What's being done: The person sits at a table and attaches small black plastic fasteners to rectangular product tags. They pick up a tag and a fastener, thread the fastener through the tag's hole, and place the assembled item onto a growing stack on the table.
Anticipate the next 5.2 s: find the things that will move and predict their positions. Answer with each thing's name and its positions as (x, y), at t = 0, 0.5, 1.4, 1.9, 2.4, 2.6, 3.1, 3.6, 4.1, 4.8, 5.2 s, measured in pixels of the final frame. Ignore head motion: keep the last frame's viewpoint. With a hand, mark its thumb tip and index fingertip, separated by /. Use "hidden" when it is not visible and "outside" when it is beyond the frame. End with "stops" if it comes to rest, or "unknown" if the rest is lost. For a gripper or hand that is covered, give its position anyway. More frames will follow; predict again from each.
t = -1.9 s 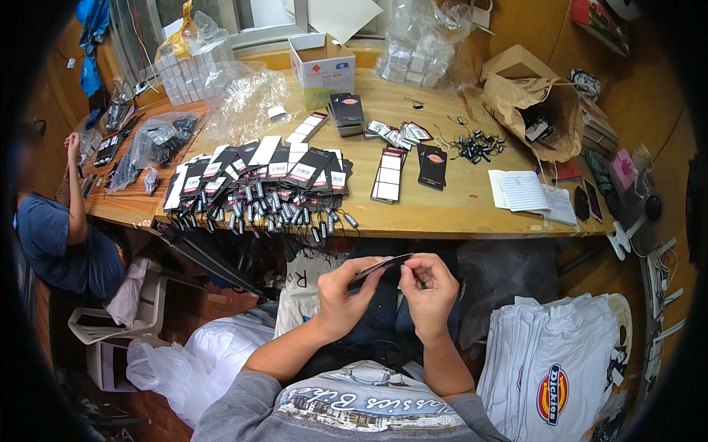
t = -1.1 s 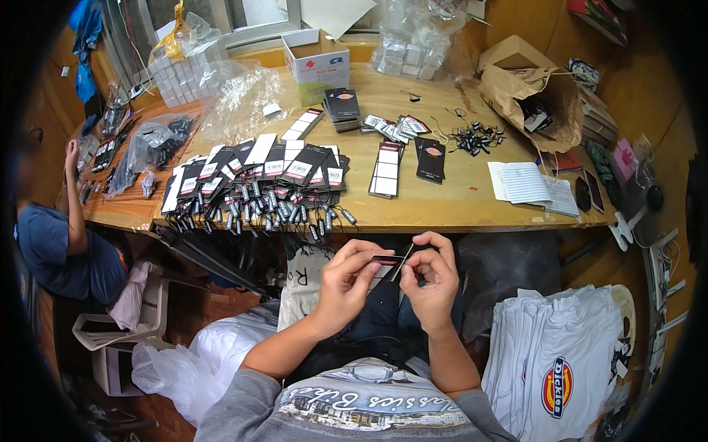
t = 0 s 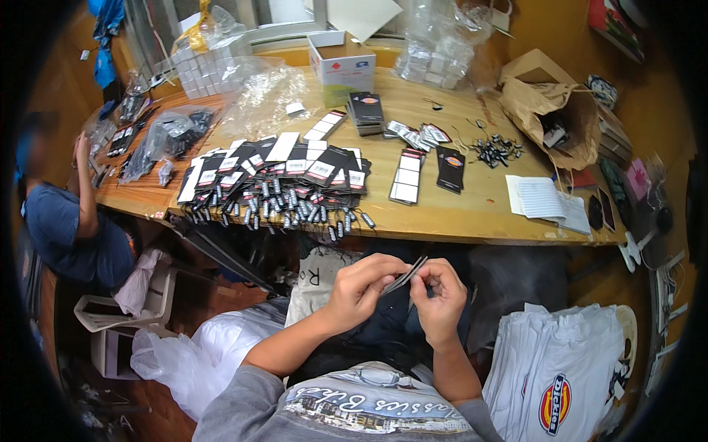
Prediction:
bundle of black and white hang tags: (404, 275) (392, 286) (385, 284) (401, 282) (395, 293) (398, 300) (351, 309) (291, 316) (244, 149) (255, 151) (255, 151)
long white-panelled hang tag: (407, 177) (407, 177) (407, 177) (407, 177) (407, 177) (407, 177) (407, 177) (407, 177) (407, 177) (407, 179) (414, 163)
left hand: (395, 282)/(402, 269) (390, 276)/(390, 273) (381, 268)/(393, 261) (406, 279)/(401, 256) (406, 288)/(405, 252) (409, 294)/(411, 250) (394, 306)/(402, 259) (310, 300)/(332, 312) (225, 161)/(228, 156) (410, 192)/(410, 150) (415, 149)/(411, 130)
right hand: (412, 278)/(420, 275) (406, 282)/(412, 281) (428, 270)/(425, 259) (421, 282)/(419, 270) (423, 284)/(418, 277) (422, 291)/(418, 284) (403, 301)/(398, 295) (353, 282)/(341, 273) (287, 260)/(276, 249) (449, 184)/(455, 152) (452, 152)/(452, 138)

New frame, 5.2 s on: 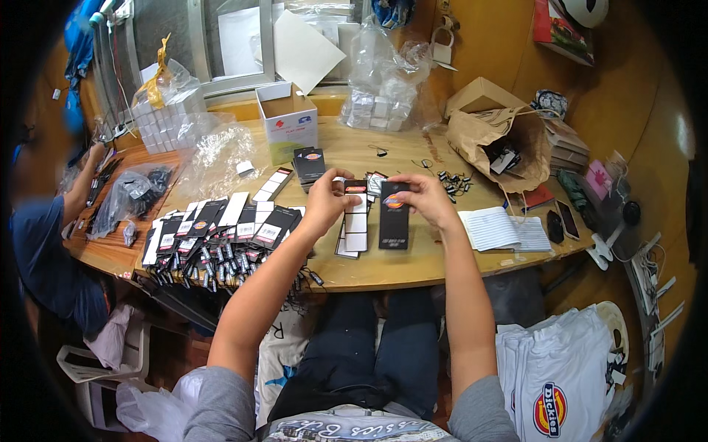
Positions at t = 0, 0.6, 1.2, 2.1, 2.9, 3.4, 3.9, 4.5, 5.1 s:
black Dickies hang tag: (394, 215) (345, 254) (340, 254) (353, 313) (353, 326) (354, 325) (370, 254) (282, 306) (321, 340)
long white-panelled hang tag: (355, 217) (346, 290) hidden hidden hidden hidden hidden hidden hidden
small barcode tag: hidden (387, 182) (385, 180) (361, 301) (357, 312) (356, 306) (362, 218) (262, 275) (316, 317)
black string fastener: hidden hidden hidden hidden (437, 163) (440, 158) (376, 191) (358, 295) (409, 304)
left hand: (356, 202)/(352, 183) (328, 223)/(331, 226) (328, 220)/(330, 225) (352, 294)/(351, 283) (349, 306)/(349, 298) (348, 297)/(351, 286) (349, 203)/(370, 195) (240, 262)/(260, 257) (300, 307)/(312, 305)
right hand: (393, 200)/(392, 186) (387, 180)/(400, 176) (396, 174)/(398, 170) (400, 171)/(406, 170) (440, 95)/(439, 99) (441, 96)/(437, 100) (394, 170)/(350, 180) (428, 309)/(424, 306) (507, 285)/(501, 281)

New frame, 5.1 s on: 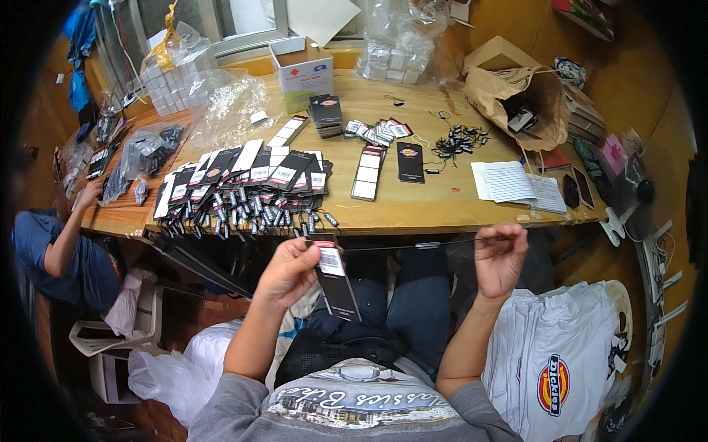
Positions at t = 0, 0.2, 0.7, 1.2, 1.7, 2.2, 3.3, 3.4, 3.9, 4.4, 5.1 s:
black Dickies hang tag: (335, 282) (353, 289) (354, 275) (367, 270) (364, 271) (358, 273) (364, 277) (366, 277) (352, 281) (341, 293) (359, 273)
small barcode tag: (330, 259) (353, 273) (360, 267) (367, 267) hidden hidden hidden hidden hidden hidden hidden
black string fastener: (427, 245) (436, 263) hidden hidden hidden hidden hidden hidden hidden hidden hidden
left hand: (314, 247)/(327, 246) (344, 267)/(352, 261) (352, 266)/(351, 257) (352, 279)/(352, 268) (354, 276)/(356, 263) (349, 276)/(347, 263) (349, 281)/(351, 273) (351, 283)/(353, 274) (346, 288)/(349, 282) (352, 290)/(348, 284) (306, 245)/(312, 251)
right hand: (526, 235)/(521, 230) (539, 246)/(536, 240) (370, 272)/(373, 271) (373, 271)/(377, 270) (367, 269)/(374, 265) (370, 275)/(379, 274) (366, 280)/(375, 278) (367, 283)/(376, 278) (362, 288)/(369, 283) (364, 293)/(370, 289) (384, 296)/(382, 294)

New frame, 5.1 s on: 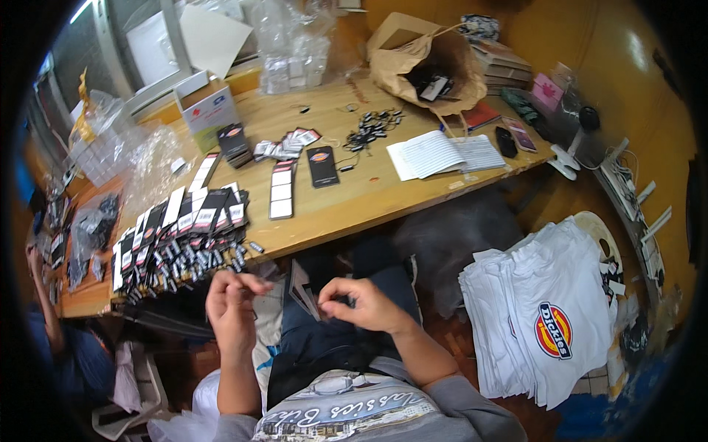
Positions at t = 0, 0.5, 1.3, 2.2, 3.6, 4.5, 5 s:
black Dickies hang tag: (303, 290) (317, 291) (318, 316) (274, 376) (151, 225) stops
long white-panelled hang tag: hidden (302, 293) (307, 328) (264, 380) hidden hidden hidden
black string fastener: hidden (334, 281) (323, 292) (305, 342) hidden hidden hidden
black Dickies hang tag: (322, 167) (322, 167) (322, 167) (322, 167) (327, 165) (313, 145) (262, 165)
long white-panelled hang tag: (282, 190) (282, 190) (282, 190) (282, 190) (290, 189) (277, 170) (281, 199)
left hand: (231, 281)/(240, 284) (277, 284)/(285, 278) (313, 298)/(303, 283) (294, 361)/(322, 325) (289, 196)/(283, 159) (267, 145)/(264, 145) (252, 148)/(253, 151)
right hand: (326, 308)/(323, 306) (337, 283)/(330, 275) (331, 287)/(326, 287) (298, 337)/(298, 336) (338, 181)/(328, 145) (313, 126)/(310, 116) (281, 138)/(286, 133)

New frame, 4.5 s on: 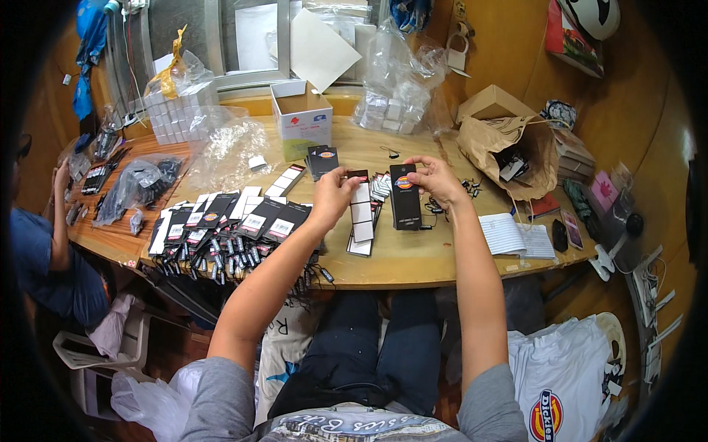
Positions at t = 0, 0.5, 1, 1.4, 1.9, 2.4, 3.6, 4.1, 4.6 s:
black Dickies hang tag: (405, 197) (358, 202) (352, 222) (353, 232) (360, 245) (375, 249) (387, 241) (361, 274) (356, 328)
long white-panelled hang tag: (361, 207) (363, 237) (350, 262) (349, 273) (361, 285) (384, 274) (384, 284) (359, 321) (338, 369)
small barcode tag: hidden hidden hidden (402, 193) (405, 167) (377, 230) (388, 218) (361, 252) (360, 310)
black string fastener: hidden hidden hidden hidden hidden hidden (426, 218) (446, 210) (386, 307)
left hand: (358, 180)/(354, 178) (348, 180)/(348, 183) (344, 192)/(348, 191) (344, 202)/(348, 203) (351, 218)/(352, 219) (358, 230)/(355, 236) (381, 205)/(383, 207) (353, 240)/(361, 239) (352, 294)/(363, 296)
right hand: (406, 178)/(405, 166) (371, 177)/(374, 173) (394, 187)/(413, 178) (396, 196)/(409, 187) (412, 154)/(417, 152) (378, 232)/(388, 225) (423, 199)/(421, 195) (443, 199)/(443, 191) (390, 304)/(384, 300)

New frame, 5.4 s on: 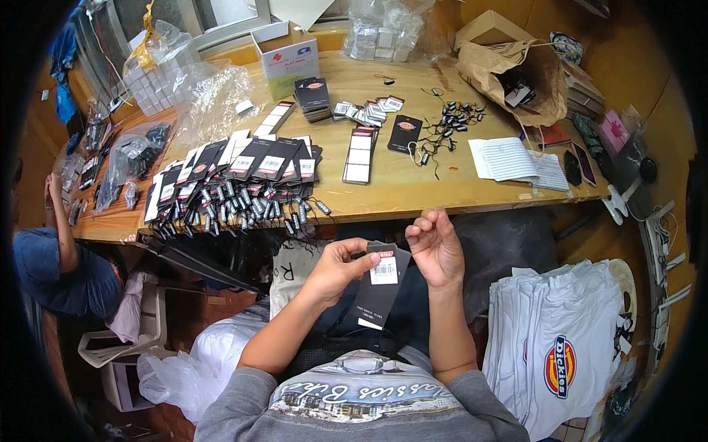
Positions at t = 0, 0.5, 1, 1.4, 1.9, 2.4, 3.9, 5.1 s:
black Dickies hang tag: (379, 285) (364, 258) (361, 252) (369, 260) (380, 252) (389, 255) (382, 266) (370, 286)
small barcode tag: (384, 267) (375, 250) (381, 246) (383, 251) (385, 257) hidden hidden hidden
black string fastener: (417, 233) (393, 250) hidden hidden hidden hidden hidden hidden
left hand: (379, 257)/(382, 253) (367, 244)/(353, 234) (372, 254)/(364, 242) (372, 263)/(370, 250) (367, 262)/(371, 240) (361, 273)/(375, 252) (361, 275)/(367, 265) (368, 277)/(370, 277)
right hand: (447, 217)/(442, 215) (396, 250)/(399, 246) (384, 257)/(390, 253) (385, 257)/(390, 255) (390, 260)/(399, 257) (390, 263)/(399, 260) (383, 270)/(393, 265) (374, 286)/(388, 267)

